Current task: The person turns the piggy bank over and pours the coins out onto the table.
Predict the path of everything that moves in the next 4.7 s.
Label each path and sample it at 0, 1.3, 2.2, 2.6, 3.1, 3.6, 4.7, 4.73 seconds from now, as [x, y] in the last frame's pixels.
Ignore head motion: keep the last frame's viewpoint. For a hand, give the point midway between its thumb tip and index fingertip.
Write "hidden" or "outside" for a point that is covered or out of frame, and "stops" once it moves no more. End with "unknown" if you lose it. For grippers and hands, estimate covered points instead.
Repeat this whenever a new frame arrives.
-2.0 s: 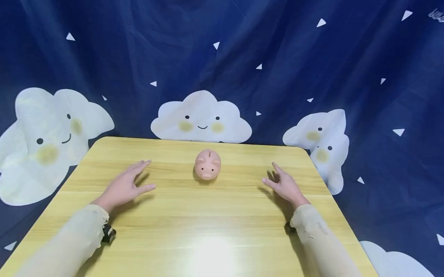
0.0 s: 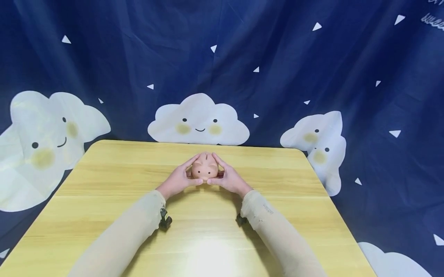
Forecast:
round black plug: hidden hidden hidden hidden [202, 180] [202, 178] [204, 168] [205, 168]
left hand: [200, 168] [202, 177] [197, 170] [197, 167] [195, 163] [200, 168] [195, 163] [195, 163]

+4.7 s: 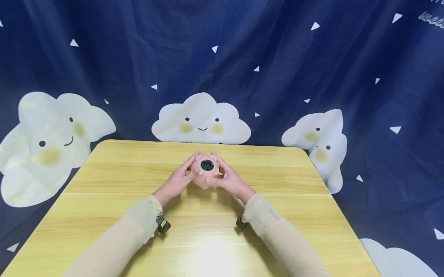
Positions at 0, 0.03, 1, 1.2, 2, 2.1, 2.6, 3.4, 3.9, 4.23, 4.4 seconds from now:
left hand: [197, 160] [198, 160] [198, 164] [198, 165] [200, 165] [201, 165] [204, 168] [205, 168] [206, 170] stops
right hand: [207, 166] [207, 166] [204, 166] [204, 166] [203, 166] [202, 166] [203, 169] [208, 169] [207, 174] stops

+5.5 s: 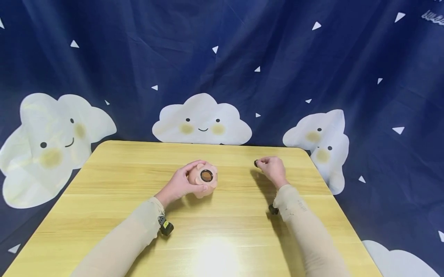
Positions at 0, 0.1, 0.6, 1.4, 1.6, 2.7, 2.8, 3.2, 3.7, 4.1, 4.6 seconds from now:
round black plug: [256, 163] [260, 166] [262, 173] stops
left hand: [205, 175] [204, 175] [203, 176] [204, 176] [204, 176] [202, 170] [202, 170] [201, 169] [196, 166] [196, 168] [196, 170]
right hand: [255, 163] [260, 166] [263, 171] [264, 170] [262, 169] [213, 170] [212, 169] [211, 168] [213, 167] [210, 172] [210, 173]

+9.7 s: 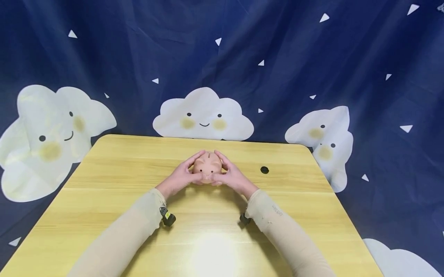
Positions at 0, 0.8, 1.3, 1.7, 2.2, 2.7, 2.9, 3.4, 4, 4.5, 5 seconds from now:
pink piggy bank: [207, 168] [207, 168] [210, 160] [210, 167] [209, 167] [209, 163] [209, 164] [207, 165] [211, 155] [211, 167] [211, 166]

